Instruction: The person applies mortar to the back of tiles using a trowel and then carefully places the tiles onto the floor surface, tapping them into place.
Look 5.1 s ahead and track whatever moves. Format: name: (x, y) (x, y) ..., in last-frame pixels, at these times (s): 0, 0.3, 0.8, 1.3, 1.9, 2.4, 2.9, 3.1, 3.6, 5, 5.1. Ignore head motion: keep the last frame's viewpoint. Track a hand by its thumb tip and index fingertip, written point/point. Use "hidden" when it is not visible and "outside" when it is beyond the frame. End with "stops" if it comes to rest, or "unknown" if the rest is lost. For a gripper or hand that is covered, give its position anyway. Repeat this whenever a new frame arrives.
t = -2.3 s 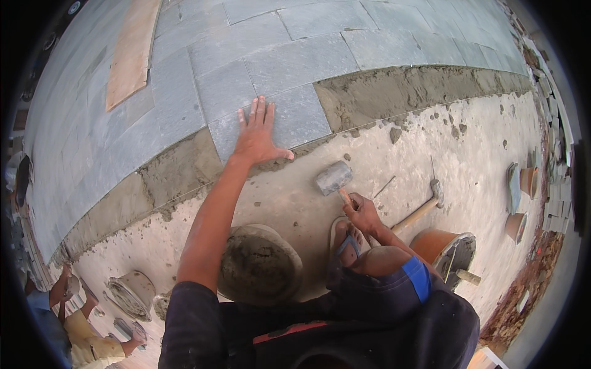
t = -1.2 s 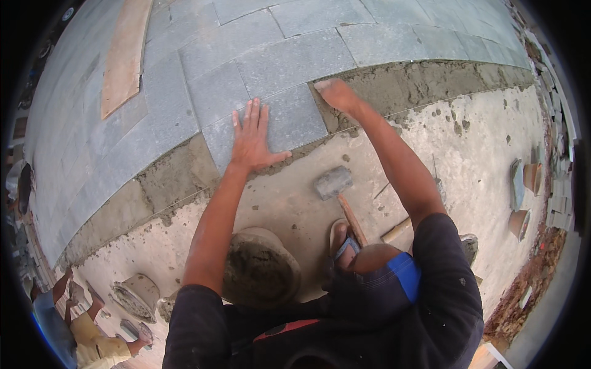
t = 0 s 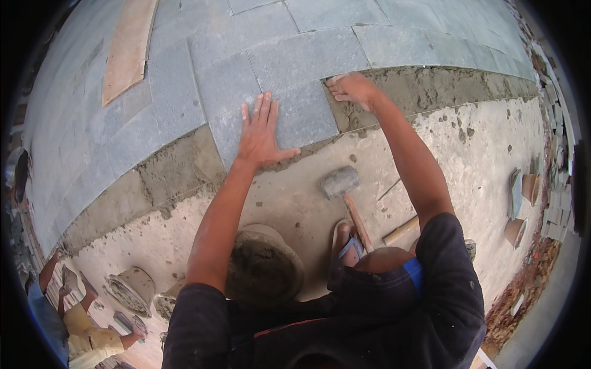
steel hammer with wooden handle: (404, 229) (404, 229) (404, 229) (404, 229) (404, 229) (404, 229) (404, 229) (412, 226) (417, 194) outside outside
right hand: (333, 84)/(327, 85) (331, 83)/(326, 85) (335, 90)/(333, 82) (337, 92)/(339, 88) (344, 202)/(357, 171) (347, 206)/(357, 189) (430, 182)/(447, 170) (434, 187)/(439, 183) (460, 187)/(457, 188) (447, 199)/(454, 189) (445, 193)/(452, 183)

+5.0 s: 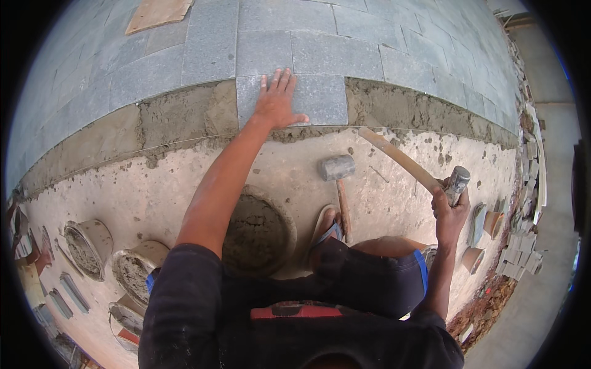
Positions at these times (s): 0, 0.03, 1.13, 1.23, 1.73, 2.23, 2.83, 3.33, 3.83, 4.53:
steel hammer with wooden handle: (420, 173) (420, 168) (393, 133) (388, 137) (383, 137) (382, 145) (384, 139) (367, 142) (342, 129) (338, 107)
right hand: (437, 189)/(442, 183) (437, 182)/(442, 177) (402, 155)/(413, 148) (400, 155)/(410, 149) (400, 164)/(409, 153) (403, 169)/(410, 160) (406, 160)/(414, 154) (397, 163)/(405, 152) (375, 150)/(385, 140) (361, 134)/(374, 126)

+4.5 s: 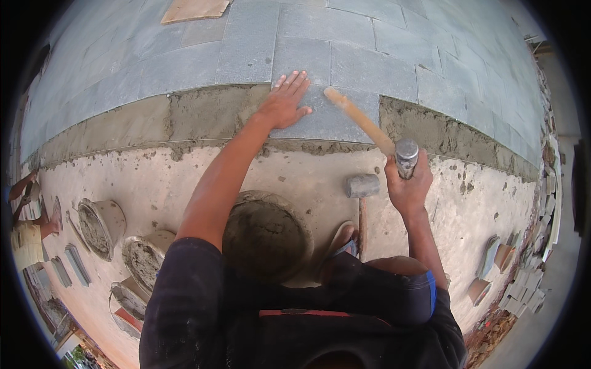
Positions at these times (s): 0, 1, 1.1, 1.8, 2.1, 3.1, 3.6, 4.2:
steel hammer with wooden handle: (375, 132) (462, 207) (456, 217) (435, 220) (432, 221) stops
right hand: (391, 156)/(404, 150) (461, 221)/(461, 226) (451, 225)/(452, 229) (415, 228)/(428, 228) (411, 229)/(424, 227) (405, 226)/(416, 226) stops

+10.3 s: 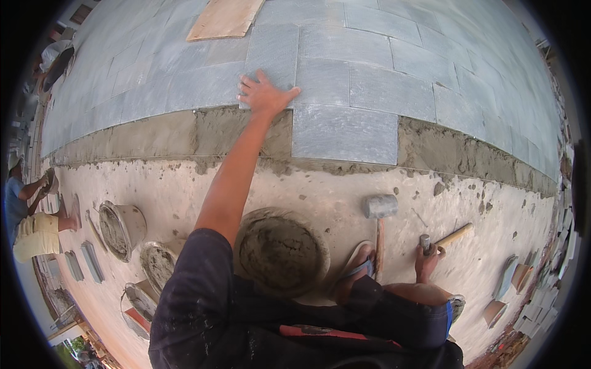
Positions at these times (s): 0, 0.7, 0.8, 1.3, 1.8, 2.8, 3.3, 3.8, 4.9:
left hand: (297, 91)/(255, 71) (294, 90)/(251, 71) (294, 90)/(250, 71) (292, 91)/(248, 74) (293, 90)/(249, 74) (292, 90)/(248, 73) (298, 63)/(250, 50) (296, 56)/(250, 44) (295, 57)/(250, 45)

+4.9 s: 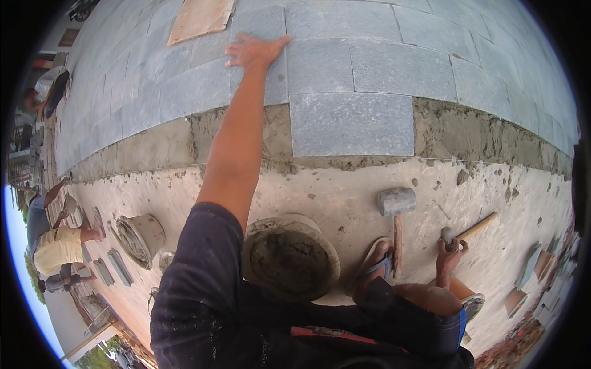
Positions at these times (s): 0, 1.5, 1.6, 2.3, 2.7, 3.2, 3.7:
right hand: (443, 241)/(454, 237) (444, 239)/(452, 237) (444, 239)/(452, 237) (444, 239)/(453, 237) (443, 239)/(453, 236) (443, 239)/(453, 237) (445, 253)/(454, 248)

